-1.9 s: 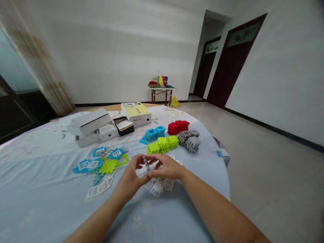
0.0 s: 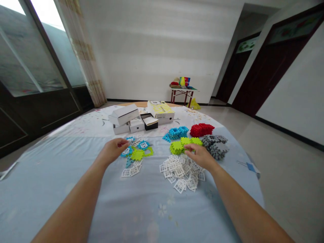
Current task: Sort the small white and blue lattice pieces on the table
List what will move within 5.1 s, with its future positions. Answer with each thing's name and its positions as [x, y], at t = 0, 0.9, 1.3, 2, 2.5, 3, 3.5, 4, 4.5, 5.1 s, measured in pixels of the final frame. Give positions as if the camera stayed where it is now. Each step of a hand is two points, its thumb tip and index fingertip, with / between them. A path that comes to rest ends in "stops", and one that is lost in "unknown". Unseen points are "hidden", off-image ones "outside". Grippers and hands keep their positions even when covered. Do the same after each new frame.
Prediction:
solid lime green gear piece: [137, 155] [137, 155] [143, 154] [177, 142] hidden hidden hidden hidden hidden hidden
lime green open frame piece: [148, 152] [148, 152] [148, 152] [148, 152] [148, 152] [148, 152] [149, 154] [149, 158] [147, 155] [199, 137]
left hand: [130, 144]/[129, 145] [136, 147]/[134, 149] [141, 160]/[141, 152] [175, 151]/[174, 137] [167, 148]/[164, 139] [142, 150]/[141, 150] [149, 156]/[146, 157] [149, 153]/[142, 154] [148, 160]/[143, 153] [202, 142]/[194, 134]
right hand: [186, 152]/[184, 148] [189, 156]/[186, 154] [192, 154]/[189, 152] stops

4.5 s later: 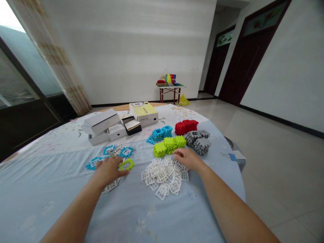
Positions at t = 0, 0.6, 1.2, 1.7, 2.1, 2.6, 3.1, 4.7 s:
lime green open frame piece: [127, 165] [181, 136] hidden hidden hidden hidden hidden hidden
blue gear piece: [127, 152] [127, 152] [127, 152] [127, 152] [127, 152] [122, 154] [114, 157] hidden
left hand: [128, 169]/[124, 163] [184, 141]/[177, 133] [144, 137]/[142, 135] [110, 151]/[110, 149] [110, 153]/[111, 152] [125, 158]/[128, 154] [119, 156]/[118, 152] unknown
right hand: [175, 157]/[173, 155] [175, 154]/[172, 154] [180, 148]/[177, 143] [180, 149]/[177, 141] [179, 150]/[174, 145] [176, 156]/[171, 154] [176, 156]/[171, 154] [178, 152]/[172, 151]

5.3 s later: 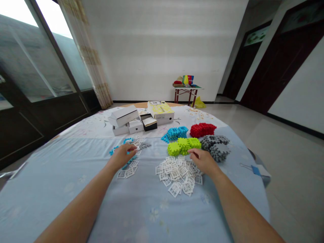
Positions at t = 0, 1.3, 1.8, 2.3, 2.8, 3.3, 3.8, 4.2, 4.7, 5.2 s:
gray frame piece: [144, 145] [144, 147] [145, 146] [154, 147] [174, 151] [222, 139] hidden hidden hidden hidden
left hand: [137, 150]/[137, 149] [142, 150]/[144, 145] [142, 149]/[142, 148] [150, 150]/[150, 147] [164, 158]/[163, 152] [147, 147]/[147, 144] [141, 143]/[141, 141] [115, 139]/[116, 138] [116, 146]/[118, 144] [111, 146]/[114, 144]
right hand: [192, 155]/[187, 153] [188, 157]/[184, 155] [187, 157]/[182, 154] [183, 157]/[180, 153] [182, 153]/[180, 151] [228, 139]/[226, 138] [226, 139]/[225, 138] [207, 141]/[205, 138] [147, 151]/[146, 149] [132, 148]/[130, 146]

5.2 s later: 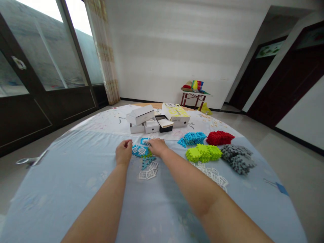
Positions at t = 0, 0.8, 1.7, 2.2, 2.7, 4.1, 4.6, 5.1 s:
gray frame piece: [148, 144] [164, 164] [240, 146] [240, 148] [240, 149] hidden hidden hidden
left hand: [131, 143]/[132, 141] [133, 143]/[134, 141] [133, 141]/[132, 141] [133, 141]/[132, 142] [133, 142]/[132, 141] [150, 147]/[149, 146] [155, 150]/[155, 148] [156, 145]/[155, 144]
right hand: [150, 148]/[147, 145] [168, 167]/[165, 164] [236, 148]/[238, 141] [237, 150]/[241, 143] [237, 150]/[241, 144] [204, 164]/[200, 164] [209, 164]/[205, 164] [210, 163]/[206, 163]

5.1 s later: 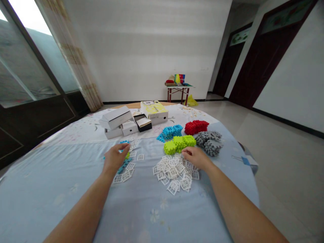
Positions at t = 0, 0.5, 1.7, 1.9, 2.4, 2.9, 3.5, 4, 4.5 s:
white lattice piece: [133, 154] [133, 154] [133, 154] [133, 154] [133, 154] [133, 154] [133, 158] [132, 160] [130, 160]
left hand: [130, 147]/[130, 146] [148, 152]/[148, 149] [140, 155]/[142, 156] [145, 153]/[146, 153] [141, 151]/[141, 148] [124, 153]/[125, 150] [136, 155]/[135, 157] [134, 159]/[132, 160] [132, 161]/[132, 161]

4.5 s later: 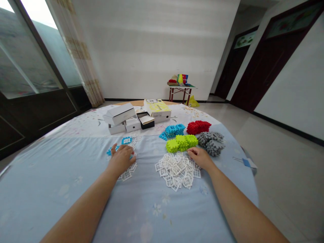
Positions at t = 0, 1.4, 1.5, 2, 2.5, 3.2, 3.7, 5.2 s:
white lattice piece: [133, 156] [135, 151] [143, 149] hidden hidden hidden hidden hidden
white arched lattice piece: [114, 149] [114, 149] [114, 149] [114, 149] [117, 152] [139, 151] hidden hidden
left hand: [135, 156]/[135, 157] [138, 149]/[139, 151] [145, 150]/[147, 151] [140, 149]/[141, 148] [123, 150]/[120, 149] [145, 150]/[142, 153] [154, 157]/[155, 152] [163, 161]/[163, 155]

